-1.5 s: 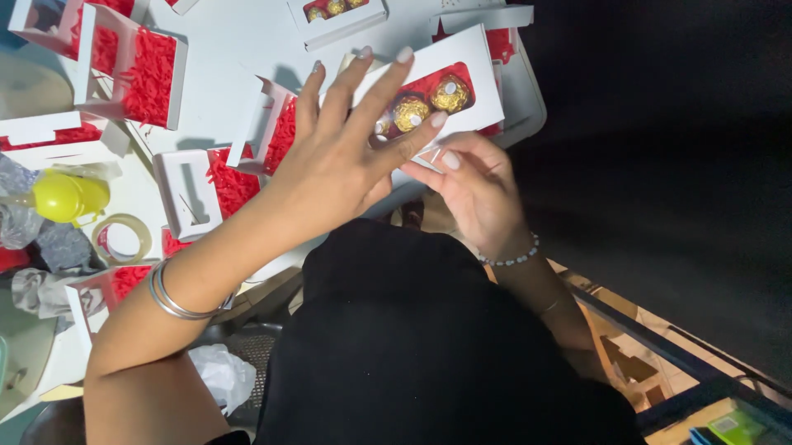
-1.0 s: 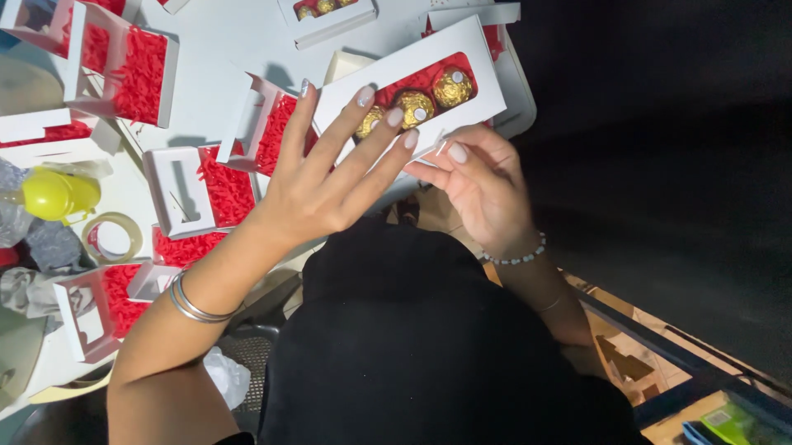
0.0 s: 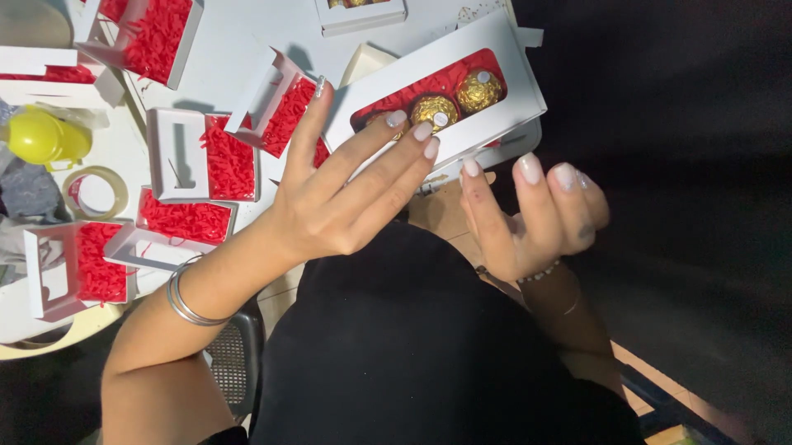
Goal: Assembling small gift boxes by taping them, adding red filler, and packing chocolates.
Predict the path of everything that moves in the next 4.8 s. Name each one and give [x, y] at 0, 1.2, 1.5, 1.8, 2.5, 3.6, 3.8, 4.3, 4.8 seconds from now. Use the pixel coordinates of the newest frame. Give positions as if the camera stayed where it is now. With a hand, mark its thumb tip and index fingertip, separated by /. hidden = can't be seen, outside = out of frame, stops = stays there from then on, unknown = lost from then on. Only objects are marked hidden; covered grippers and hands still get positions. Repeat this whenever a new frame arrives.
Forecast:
white window box of three gold chocolates: [432, 105] [430, 90] [427, 89] [429, 89] [426, 96] [424, 93] [430, 85] [414, 74] [423, 99]
left hand: [417, 153]/[429, 146] [414, 142]/[430, 135] [411, 144]/[428, 135] [412, 145]/[429, 136] [415, 150]/[428, 144] [409, 153]/[423, 143] [414, 157]/[424, 140] [397, 142]/[415, 132] [405, 173]/[420, 154]
right hand: [470, 183]/[470, 163] [458, 171]/[458, 168] [452, 170]/[459, 159] [457, 173]/[459, 170] [479, 186]/[481, 175] [446, 176]/[457, 166] [430, 182]/[459, 159] [429, 184]/[455, 155] [441, 225]/[465, 166]

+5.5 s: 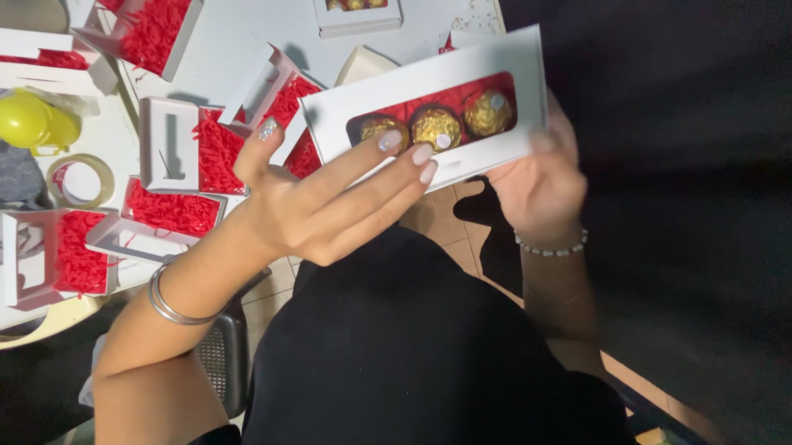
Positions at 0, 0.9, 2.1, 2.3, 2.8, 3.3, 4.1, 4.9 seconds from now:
white window box of three gold chocolates: [431, 117] [330, 158] [161, 229] [188, 217] [184, 46] [233, 16] [236, 25] [234, 27]
left hand: [410, 176]/[426, 161] [321, 217]/[324, 217] [132, 296]/[28, 218] [167, 282]/[108, 193] [196, 110]/[112, 12] [240, 62]/outside [252, 75]/[219, 15] outside
right hand: [545, 136]/[519, 66] [398, 153]/[379, 107] [238, 227]/[224, 208] [244, 224]/[237, 189] [358, 68]/[342, 49] [419, 18]/[407, 12] [379, 16]/[371, 11] [204, 67]/[190, 54]

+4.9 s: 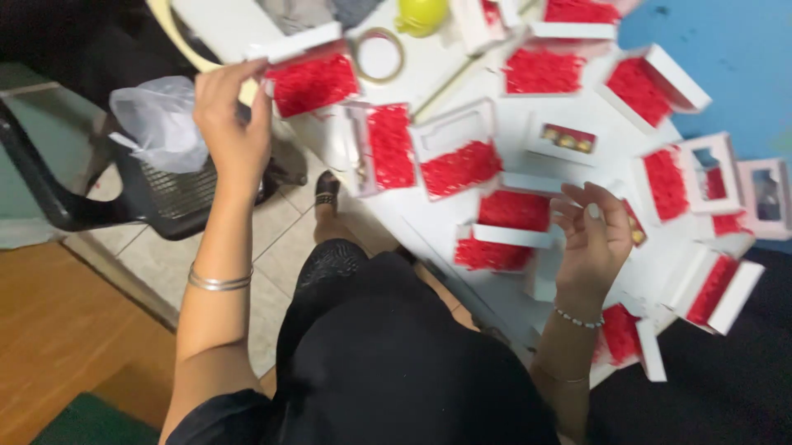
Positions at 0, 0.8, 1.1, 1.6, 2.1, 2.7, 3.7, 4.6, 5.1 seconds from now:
white window box of three gold chocolates: [632, 224] [632, 224] [632, 224] [632, 224] [632, 224] [632, 224] [632, 224] [619, 225] [609, 217]
left hand: [275, 80]/[276, 65] outside outside outside outside outside [675, 384]/[681, 379] [591, 225]/[626, 208] [586, 216]/[623, 196]
right hand: [586, 208]/[587, 187] outside outside outside outside outside [666, 371]/[682, 393] [758, 412]/outside [720, 380]/[776, 395]

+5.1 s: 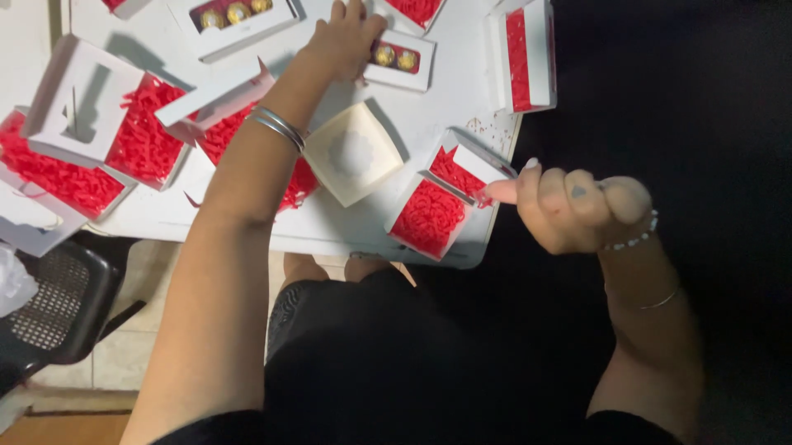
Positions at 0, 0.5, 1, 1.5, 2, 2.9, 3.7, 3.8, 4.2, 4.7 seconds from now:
white window box of three gold chocolates: [390, 57] [386, 66] [393, 63] [389, 60] [396, 50] [397, 193] [303, 313] [294, 323] [273, 341] [265, 361]
left hand: [366, 74]/[381, 23] [358, 98]/[371, 26] [369, 98]/[370, 28] [374, 81]/[323, 43] [385, 67]/[358, 39] [350, 258]/[352, 155] [263, 384]/[254, 273] [253, 395]/[244, 280] [231, 414]/[214, 304] [218, 442]/[193, 320]
right hand: [481, 190]/[538, 167] [423, 145]/[441, 103] [419, 141]/[401, 96] [413, 133]/[401, 93] [418, 130]/[405, 85] [388, 269]/[450, 221] [294, 388]/[330, 355] [285, 399]/[319, 366] [274, 414]/[304, 384] [276, 430]/[291, 423]

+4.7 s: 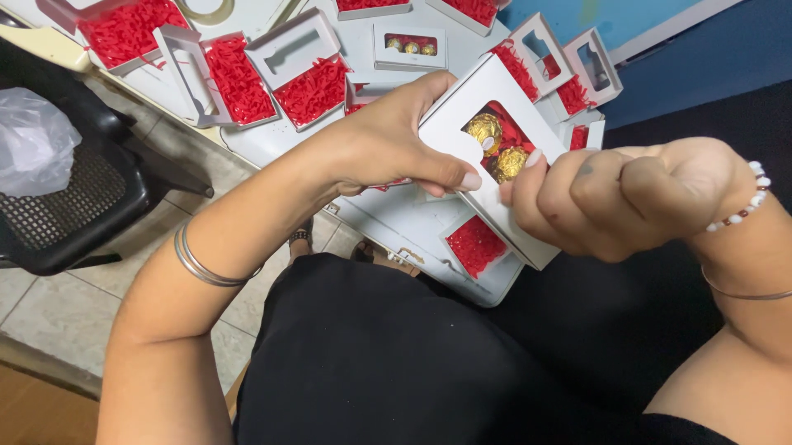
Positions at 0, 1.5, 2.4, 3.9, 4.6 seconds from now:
white window box of three gold chocolates: [509, 158] [491, 163] [492, 162] [499, 136] [499, 135]
left hand: [472, 187]/[474, 122] [458, 196]/[460, 126] [460, 197]/[463, 124] [456, 161]/[449, 88] [448, 165]/[432, 72]
right hand: [510, 193]/[554, 164] [486, 191]/[532, 164] [492, 199]/[545, 160] [480, 215]/[614, 123] [488, 210]/[598, 135]

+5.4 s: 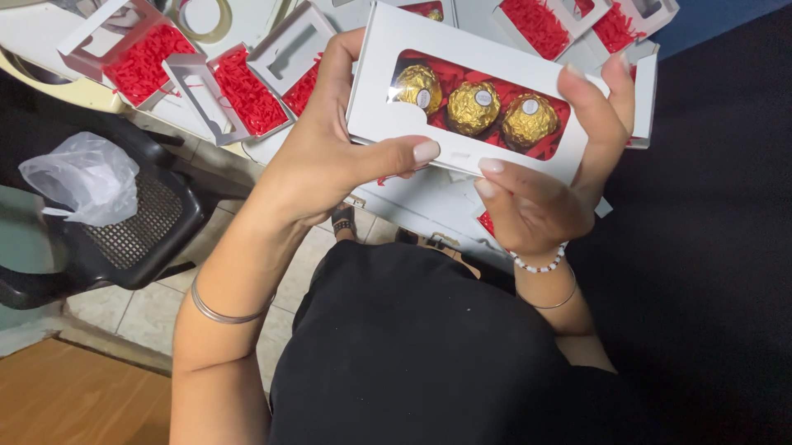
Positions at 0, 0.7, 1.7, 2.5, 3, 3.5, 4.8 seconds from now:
white window box of three gold chocolates: [476, 105] [482, 110] [479, 106] [475, 109] [481, 109] [448, 157] [28, 69]
left hand: [432, 149]/[397, 49] [432, 154]/[398, 55] [465, 196]/[454, 174] [447, 251]/[441, 224] [444, 250]/[447, 202] [442, 224]/[307, 121] [74, 132]/[19, 102]
right hand: [493, 164]/[488, 164] [486, 173]/[510, 157] [483, 170]/[493, 166] [485, 177]/[494, 173] [489, 188]/[497, 179] [470, 215]/[475, 205] outside

